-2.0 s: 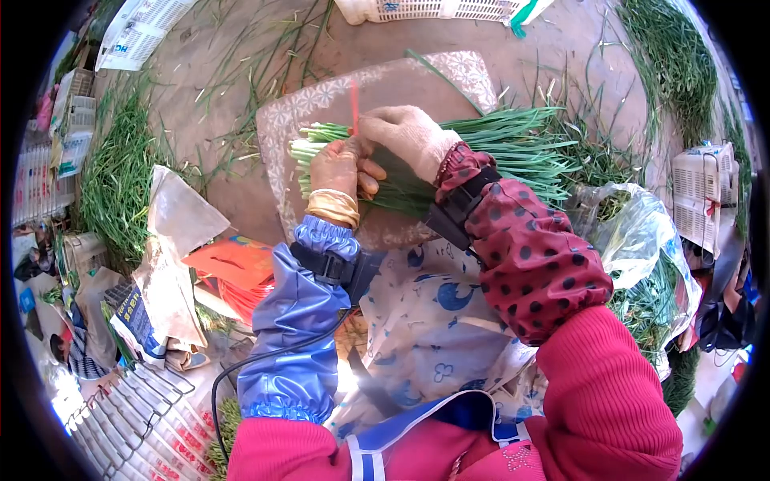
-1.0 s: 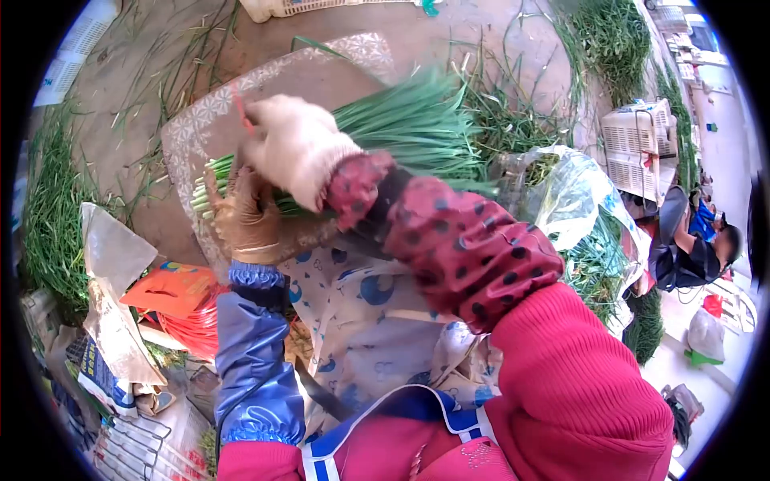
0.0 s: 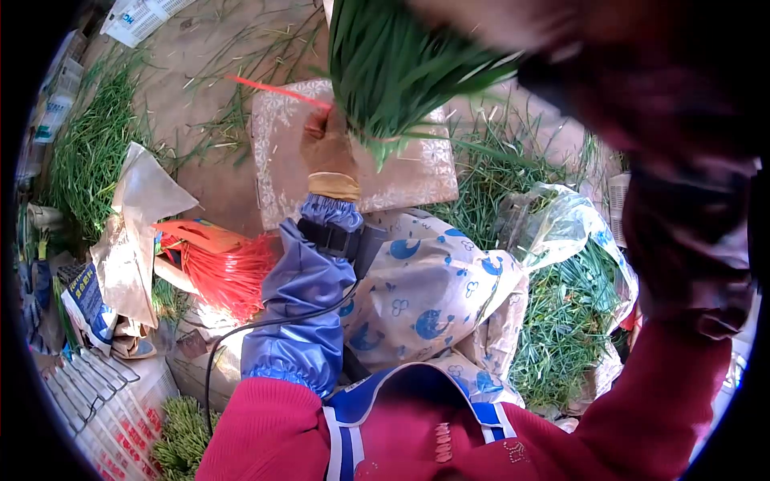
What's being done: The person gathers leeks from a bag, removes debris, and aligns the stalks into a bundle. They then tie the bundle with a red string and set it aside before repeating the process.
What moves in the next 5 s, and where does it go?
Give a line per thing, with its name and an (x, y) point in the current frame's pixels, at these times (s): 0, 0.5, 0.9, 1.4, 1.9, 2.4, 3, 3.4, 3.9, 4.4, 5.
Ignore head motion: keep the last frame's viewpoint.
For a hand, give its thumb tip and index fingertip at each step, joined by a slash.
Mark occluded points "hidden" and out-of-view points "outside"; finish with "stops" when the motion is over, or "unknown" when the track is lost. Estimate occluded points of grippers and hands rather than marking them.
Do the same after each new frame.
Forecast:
thick bundle of green leeks: (385, 72) (413, 103) (413, 121) (410, 120) (395, 113) (403, 122) (392, 121) (527, 169) (646, 291) (596, 454) outside
red tying string: (295, 96) (334, 111) (337, 124) (341, 136) (343, 148) (346, 163) (351, 138) (457, 195) (640, 274) (576, 457) outside
left hand: (336, 108)/(334, 103) (334, 104)/(333, 101) (343, 134)/(343, 127) (330, 142)/(325, 114) (326, 122)/(322, 87) (328, 164)/(331, 102) (333, 158)/(341, 156) (455, 259)/(460, 232) (612, 318)/(617, 286) (623, 454)/(641, 419) (604, 279)/(615, 254)
right hand: (451, 62)/(422, 27) (521, 92)/(509, 57) (360, 135)/(351, 118) (340, 101)/(334, 108) (313, 119)/(313, 121) (340, 257)/(336, 248) (383, 239)/(378, 222) (517, 201)/(511, 178) (581, 366)/(628, 327) (587, 465)/(596, 444) outside

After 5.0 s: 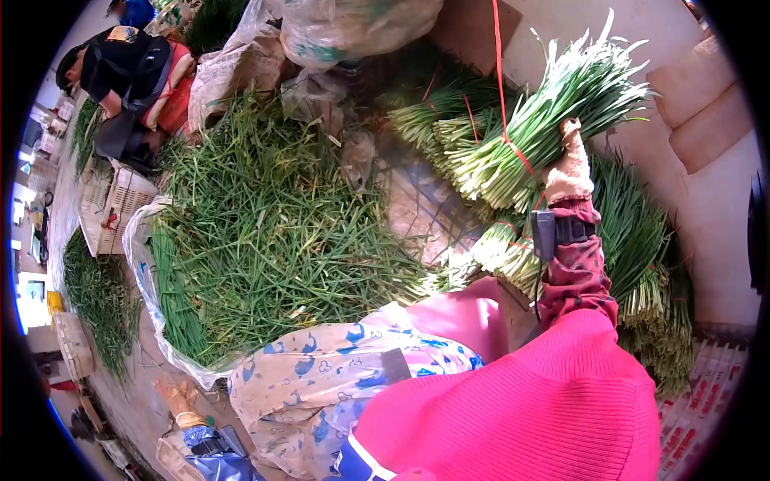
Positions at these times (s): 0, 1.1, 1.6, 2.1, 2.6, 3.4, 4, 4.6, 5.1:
loose bunch of leeks: hidden hidden (176, 293) (171, 290) (165, 294) (173, 268) (167, 282) (175, 272) (189, 306)
broad-leaved weed sprig: hidden hidden hidden hidden hidden (140, 335) (131, 348) (159, 366) (171, 383)
left hand: (168, 379)/(156, 378) (263, 453)/(248, 452) outside outside (303, 475)/(299, 476) (196, 305)/(198, 298) (196, 289)/(198, 292) (215, 319)/(220, 314) (252, 294)/(262, 283)
right hand: (571, 122)/(561, 119) (251, 297)/(240, 280) (164, 235)/(144, 252) (168, 239)/(153, 245) (167, 257)/(164, 250) (205, 276)/(210, 269) (195, 289)/(197, 284) (204, 274)/(205, 264) (216, 279)/(196, 267)

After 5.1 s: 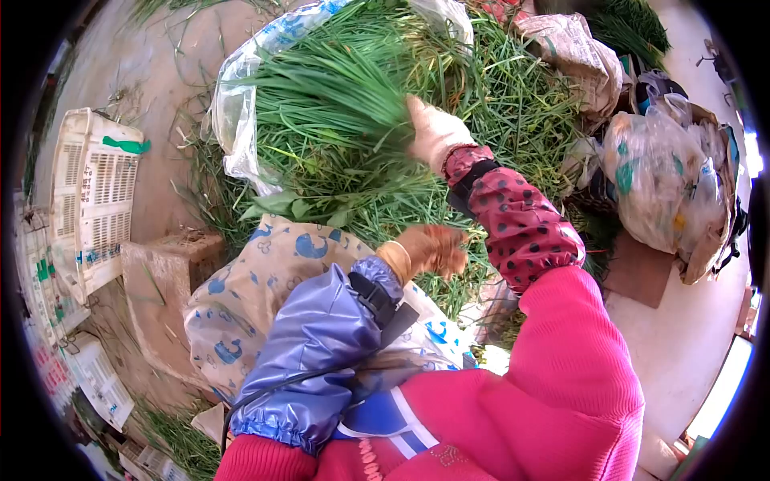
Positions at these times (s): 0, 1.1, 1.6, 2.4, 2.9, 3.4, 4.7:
loose bunch of leeks: (337, 96) (317, 154) (316, 147) (314, 139) (307, 135) (281, 135) (315, 150)
pale green leafy weed: hidden (371, 125) (391, 119) (400, 114) (390, 104) (350, 129) (545, 113)
left hand: (454, 236)/(455, 230) (351, 168)/(361, 162) (363, 166)/(319, 173) (379, 158)/(316, 177) (382, 148)/(324, 170) (372, 164)/(320, 173) (346, 168)/(354, 160)
right hand: (413, 142)/(414, 102) (403, 182)/(413, 134) (408, 150)/(399, 140) (404, 134)/(389, 139) (383, 146)/(387, 149) (358, 186)/(358, 165) (374, 197)/(381, 189)

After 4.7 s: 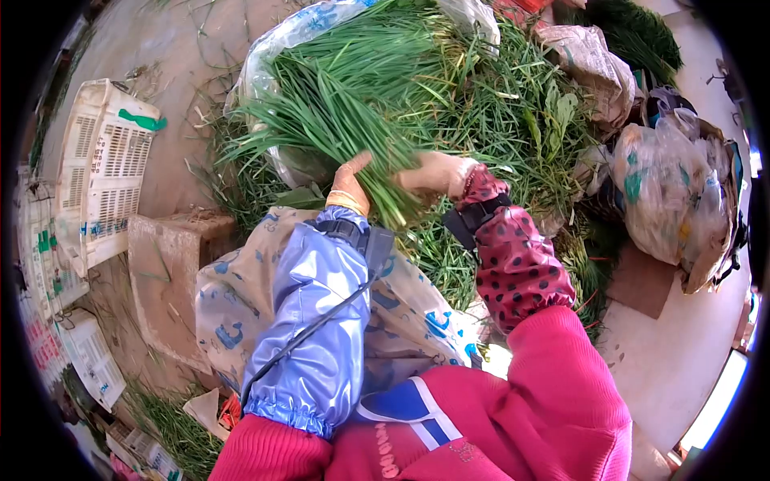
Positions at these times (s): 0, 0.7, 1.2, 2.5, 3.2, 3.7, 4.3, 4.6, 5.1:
loose bunch of leeks: (337, 135) (329, 123) (293, 154) outside outside (411, 82) (205, 322) (325, 363) (252, 328)
small bunch of untrimmed leeks: hidden (383, 90) (411, 74) hidden hidden hidden (412, 137) stops
left hand: (369, 152)/(376, 146) (373, 145)/(371, 142) (336, 137)/(337, 139) (403, 106)/(366, 22) (277, 114)/(222, 65) (252, 275)/(372, 221) (276, 408)/(257, 247) (327, 441)/(348, 360) (259, 400)/(283, 385)
right hand: (395, 182)/(400, 177) (393, 164)/(389, 146) (409, 142)/(429, 127) outside outside (229, 137)/(228, 131) (375, 424)/(333, 346) (538, 243)/(419, 152) (602, 163)/(579, 162)

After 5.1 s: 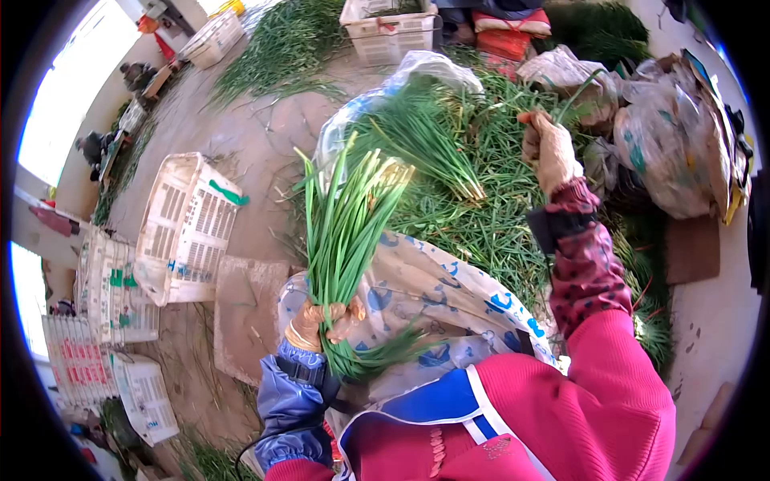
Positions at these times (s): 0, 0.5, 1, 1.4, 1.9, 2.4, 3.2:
loose bunch of leeks: (343, 247) (354, 240) (370, 229) (377, 240) (395, 287) (397, 282) (390, 283)
left hand: (337, 307)/(358, 315) (357, 317)/(358, 289) (340, 293)/(335, 260) (328, 303)/(346, 270) (372, 307)/(372, 280) (396, 312)/(386, 299) (390, 307)/(384, 295)
right hand: (531, 111)/(518, 117) (382, 208)/(379, 200) (503, 156)/(495, 158) (487, 202)/(476, 185) (438, 257)/(419, 223) (481, 202)/(479, 184) (415, 248)/(397, 208)

